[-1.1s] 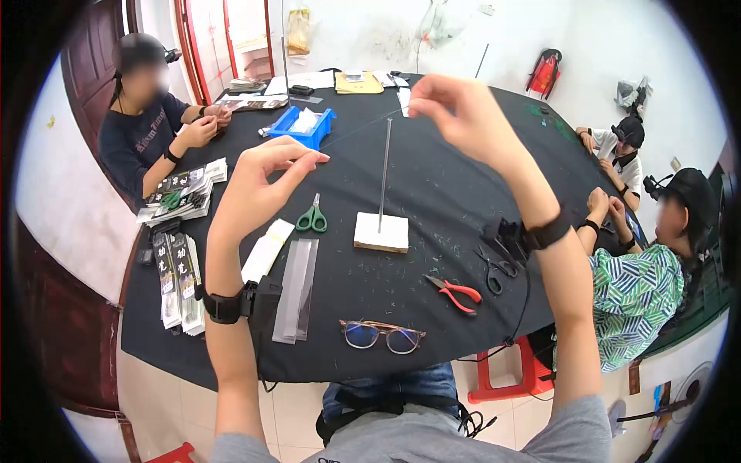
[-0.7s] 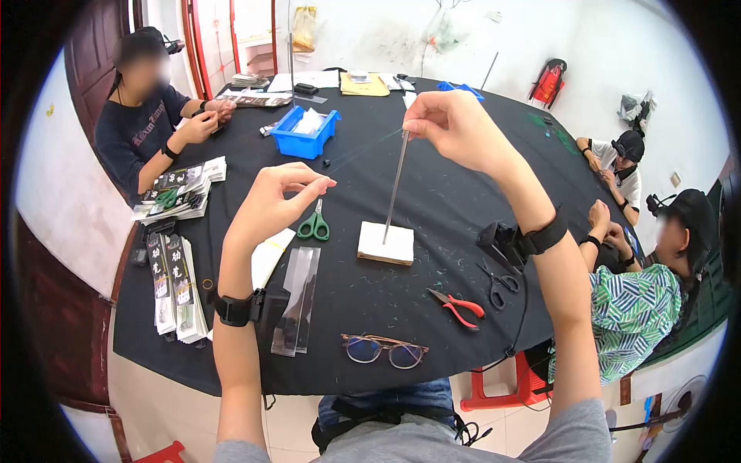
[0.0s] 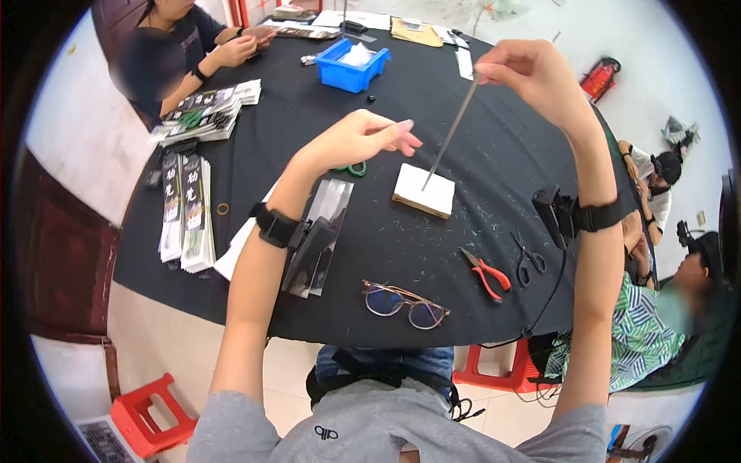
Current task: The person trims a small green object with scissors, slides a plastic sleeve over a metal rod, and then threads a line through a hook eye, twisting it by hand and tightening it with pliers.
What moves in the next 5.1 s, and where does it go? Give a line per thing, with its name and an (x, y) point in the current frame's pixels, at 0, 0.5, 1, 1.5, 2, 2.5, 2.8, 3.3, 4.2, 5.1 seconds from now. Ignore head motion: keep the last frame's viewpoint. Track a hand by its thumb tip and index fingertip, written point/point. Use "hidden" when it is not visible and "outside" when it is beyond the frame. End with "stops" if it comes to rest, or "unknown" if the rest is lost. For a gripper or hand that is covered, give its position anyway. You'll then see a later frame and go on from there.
clear plastic sleeve: (325, 235) (329, 230) (333, 225) (336, 221) (383, 230) (430, 238) (470, 184) (529, 61) (493, 28) (470, 89)
left hand: (410, 132)/(411, 145) (423, 137)/(420, 154) (424, 140)/(420, 156) (423, 139)/(421, 153) (424, 141)/(421, 154) (427, 140)/(422, 155) (427, 140)/(423, 156) (429, 141)/(424, 162) (427, 140)/(422, 162) (401, 123)/(411, 122)
right hand: (479, 70)/(480, 73) (345, 213)/(351, 179) (333, 206)/(335, 181) (352, 196)/(347, 181) (412, 192)/(421, 177) (464, 202)/(461, 196) (491, 225)/(485, 241) (538, 67)/(521, 63) (497, 39)/(479, 39) (443, 141)/(436, 138)

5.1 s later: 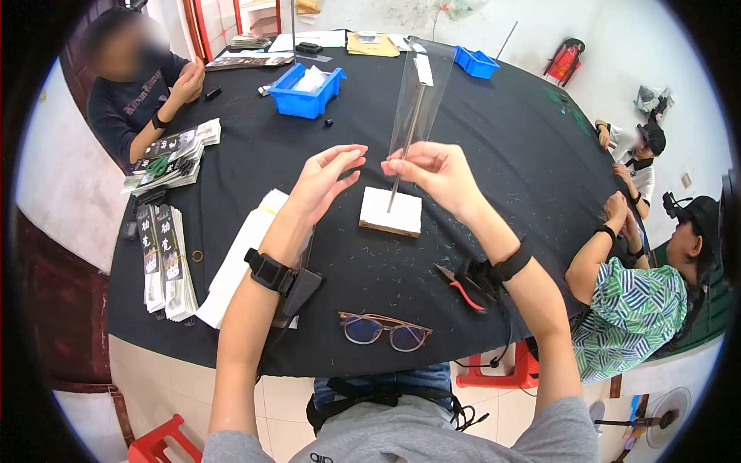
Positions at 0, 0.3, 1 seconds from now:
clear plastic sleeve: (417, 104) (408, 134) (405, 134)
left hand: (354, 150)/(365, 146) (402, 98)/(404, 83) (388, 25)/(382, 23)
right hand: (397, 164)/(391, 161) (392, 185)/(388, 182) (419, 202)/(418, 168)

